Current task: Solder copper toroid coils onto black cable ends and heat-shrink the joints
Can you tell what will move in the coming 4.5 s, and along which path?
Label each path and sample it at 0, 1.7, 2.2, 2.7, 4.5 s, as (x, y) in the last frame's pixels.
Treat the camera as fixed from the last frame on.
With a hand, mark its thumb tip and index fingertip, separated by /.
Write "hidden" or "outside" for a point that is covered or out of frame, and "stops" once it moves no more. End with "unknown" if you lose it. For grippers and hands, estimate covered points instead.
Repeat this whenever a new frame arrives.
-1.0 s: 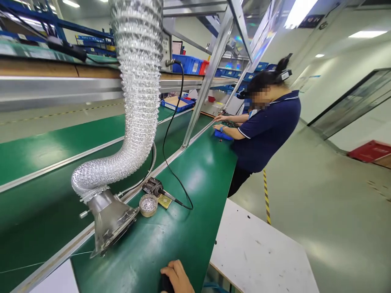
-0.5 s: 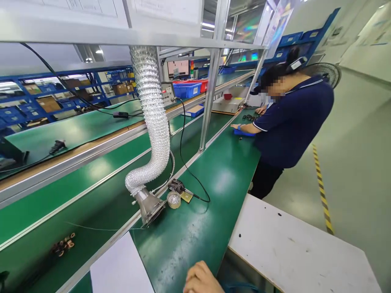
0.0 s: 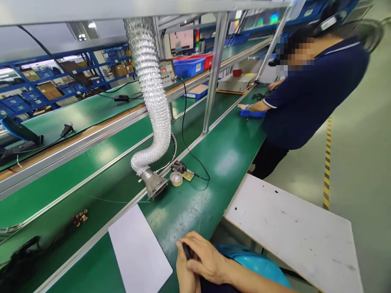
small black part: (189, 251) hidden (203, 88) hidden hidden
right hand: (190, 264)/(179, 243) (207, 153)/(204, 151) (207, 83)/(201, 84) (206, 98)/(201, 95) (163, 76)/(162, 56)

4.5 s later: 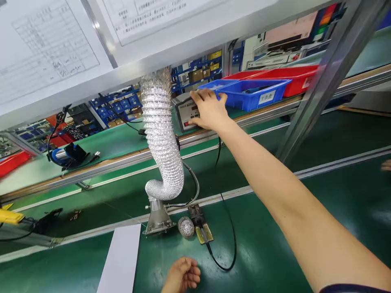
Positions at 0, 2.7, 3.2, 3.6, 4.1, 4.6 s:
soldering iron with stand: (199, 223) (224, 101) (218, 105) stops
silver flexible fume duct with hood: (164, 151) (164, 151) (164, 151) (164, 151) (165, 159) (120, 165)
right hand: (188, 117)/(193, 94) (249, 78)/(252, 77) (243, 112)/(252, 106) (232, 176)/(234, 172) (213, 192)/(215, 184) (190, 162)/(188, 165)

